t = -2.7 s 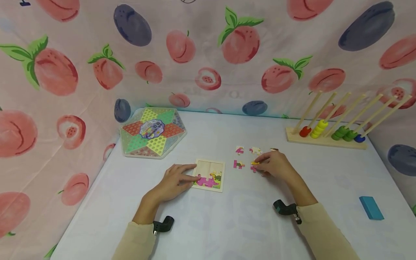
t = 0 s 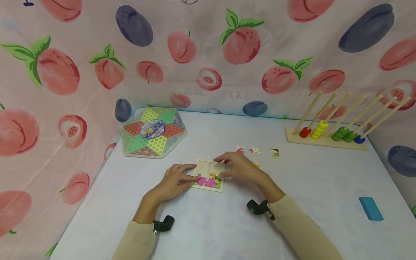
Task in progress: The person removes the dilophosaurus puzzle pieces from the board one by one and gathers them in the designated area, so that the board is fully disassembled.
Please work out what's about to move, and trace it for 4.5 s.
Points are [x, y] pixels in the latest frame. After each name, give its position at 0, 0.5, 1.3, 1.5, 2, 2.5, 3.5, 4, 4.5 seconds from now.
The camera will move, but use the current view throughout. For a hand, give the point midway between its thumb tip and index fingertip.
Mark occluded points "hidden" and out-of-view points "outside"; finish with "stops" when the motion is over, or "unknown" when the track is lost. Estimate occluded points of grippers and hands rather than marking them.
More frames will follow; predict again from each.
yellow and green puzzle piece: [216, 176] [215, 176] [217, 174] [216, 174] [216, 174] [217, 172] [254, 157] [274, 158] [274, 165]
right hand: [217, 169] [214, 175] [215, 175] [215, 175] [215, 175] [215, 174] [252, 158] [273, 159] [276, 166]

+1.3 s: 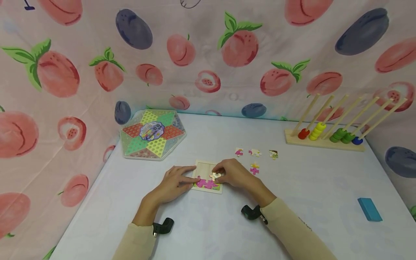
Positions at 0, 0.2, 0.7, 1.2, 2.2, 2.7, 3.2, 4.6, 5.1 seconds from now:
yellow and green puzzle piece: [216, 176] [216, 176] [215, 175] [216, 174] [253, 158] [273, 160] [273, 167] [274, 171] [274, 171]
right hand: [214, 177] [214, 177] [214, 177] [214, 176] [252, 160] [272, 161] [275, 167] [277, 171] [266, 164]

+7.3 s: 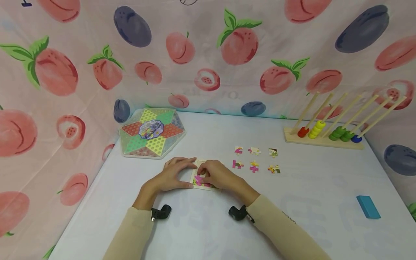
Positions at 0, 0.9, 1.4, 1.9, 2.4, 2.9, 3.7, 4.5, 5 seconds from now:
pink and green corner puzzle piece: [198, 180] [198, 179] [200, 176] [223, 164] [239, 177] [238, 181] stops
right hand: [199, 178] [201, 177] [201, 173] [224, 160] [239, 174] [237, 179] [238, 179] [233, 176] [215, 172]

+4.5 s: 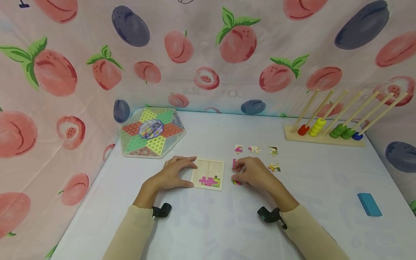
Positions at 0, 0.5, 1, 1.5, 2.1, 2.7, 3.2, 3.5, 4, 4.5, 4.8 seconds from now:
mostly pink puzzle piece: [207, 181] [207, 181] [207, 181] [206, 181] [206, 181] [205, 181] [206, 177] [208, 171] [233, 155] [252, 168] [254, 177]
right hand: [233, 174] [215, 171] [207, 177] [209, 179] [208, 180] [207, 180] [207, 176] [209, 170] [234, 154] [254, 168] [255, 176]

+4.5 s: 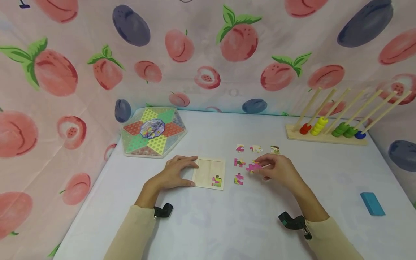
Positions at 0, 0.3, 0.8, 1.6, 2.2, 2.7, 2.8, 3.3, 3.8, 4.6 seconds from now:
mostly pink puzzle piece: [254, 168] [255, 176] [255, 178] stops
right hand: [255, 167] [256, 175] [257, 179] [257, 179] [257, 179] [246, 168] [240, 167] [217, 175] [213, 180] [214, 181]

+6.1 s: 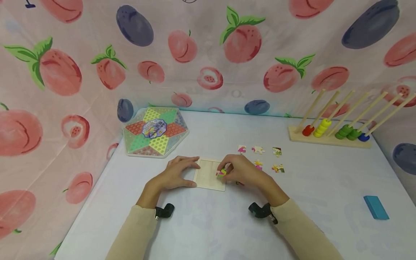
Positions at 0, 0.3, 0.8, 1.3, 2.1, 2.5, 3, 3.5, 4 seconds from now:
green, pink and yellow corner puzzle piece: [222, 173] [235, 160] [263, 160] [279, 179] [280, 183] stops
right hand: [221, 176] [234, 163] [261, 162] [276, 179] [281, 186] stops

